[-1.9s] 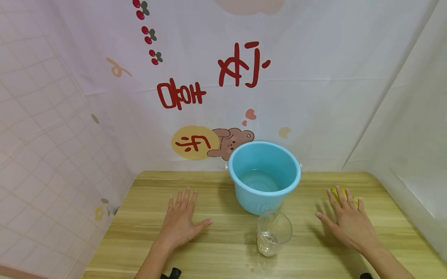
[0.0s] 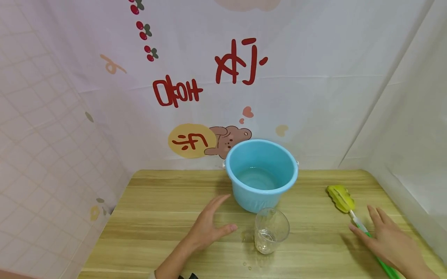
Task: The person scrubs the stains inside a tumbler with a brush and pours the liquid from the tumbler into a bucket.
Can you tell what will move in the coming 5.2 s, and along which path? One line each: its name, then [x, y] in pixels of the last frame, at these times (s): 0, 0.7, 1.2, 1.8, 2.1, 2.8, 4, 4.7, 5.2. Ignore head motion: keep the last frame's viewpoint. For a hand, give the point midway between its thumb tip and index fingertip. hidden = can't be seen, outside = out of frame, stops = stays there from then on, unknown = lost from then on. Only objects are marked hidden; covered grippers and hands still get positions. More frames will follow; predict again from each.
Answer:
yellow sponge brush with green and white handle: [357, 221] [357, 221] [357, 221] [361, 219] [358, 219] [356, 218] [353, 216] [358, 209] [356, 204]
left hand: [234, 211] [252, 226] [261, 230] [269, 232] [270, 231] [274, 232] stops
right hand: [365, 216] [369, 233] [370, 240] [371, 250] [372, 250] [375, 246] [375, 241] [383, 235] [386, 232]

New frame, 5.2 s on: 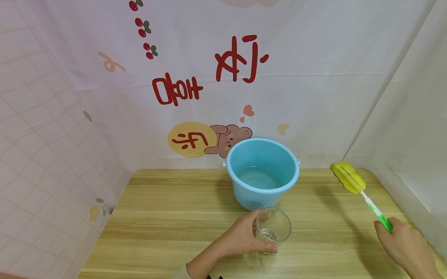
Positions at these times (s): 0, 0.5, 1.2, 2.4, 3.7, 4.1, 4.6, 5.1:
yellow sponge brush with green and white handle: [369, 202] [368, 197] [365, 190] [351, 191] [331, 200] [328, 205] [325, 207] [317, 207]
right hand: [389, 231] [386, 225] [385, 218] [372, 214] [367, 214] [368, 213] [366, 210] [358, 206]

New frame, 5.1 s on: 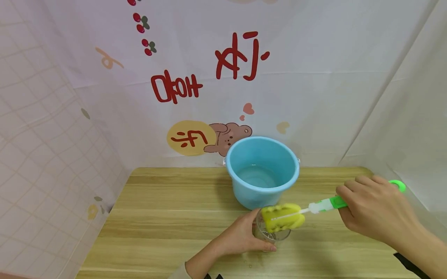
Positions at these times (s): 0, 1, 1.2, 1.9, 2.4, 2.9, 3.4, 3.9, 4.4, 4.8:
yellow sponge brush with green and white handle: [318, 207] [294, 209] [289, 212] [275, 220] [273, 226] [274, 218] [276, 216] [277, 217] [274, 219] [274, 214]
right hand: [359, 206] [318, 196] [310, 198] [293, 206] [285, 206] [288, 205] [295, 204] [299, 204] [292, 206] [288, 202]

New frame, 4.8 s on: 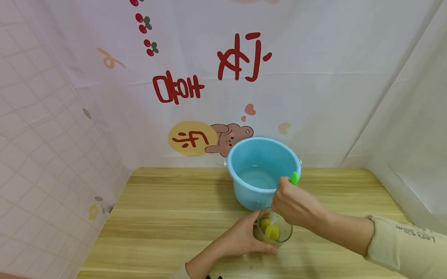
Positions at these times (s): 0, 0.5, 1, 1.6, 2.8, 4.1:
yellow sponge brush with green and white handle: [275, 216] [280, 216] [280, 217] [278, 219] [285, 216] [284, 214]
right hand: [290, 204] [297, 203] [304, 201] [300, 200] [309, 198] [308, 193]

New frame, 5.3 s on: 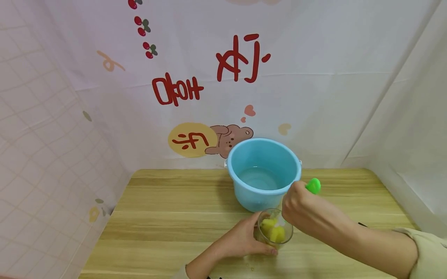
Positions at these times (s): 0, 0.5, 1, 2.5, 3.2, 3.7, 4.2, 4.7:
yellow sponge brush with green and white handle: [281, 219] [283, 211] [288, 212] [286, 207] [295, 210] [288, 217] [283, 205] [293, 202]
right hand: [311, 199] [310, 189] [314, 189] [313, 186] [329, 192] [321, 193] [311, 184] [320, 187]

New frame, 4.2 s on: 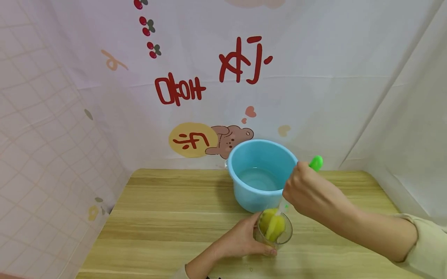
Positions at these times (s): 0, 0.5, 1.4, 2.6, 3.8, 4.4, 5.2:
yellow sponge brush with green and white handle: [284, 205] [294, 202] [296, 213] [306, 203] [299, 201] [313, 203] [332, 213]
right hand: [312, 184] [321, 187] [332, 193] [344, 187] [335, 188] [351, 194] [373, 213]

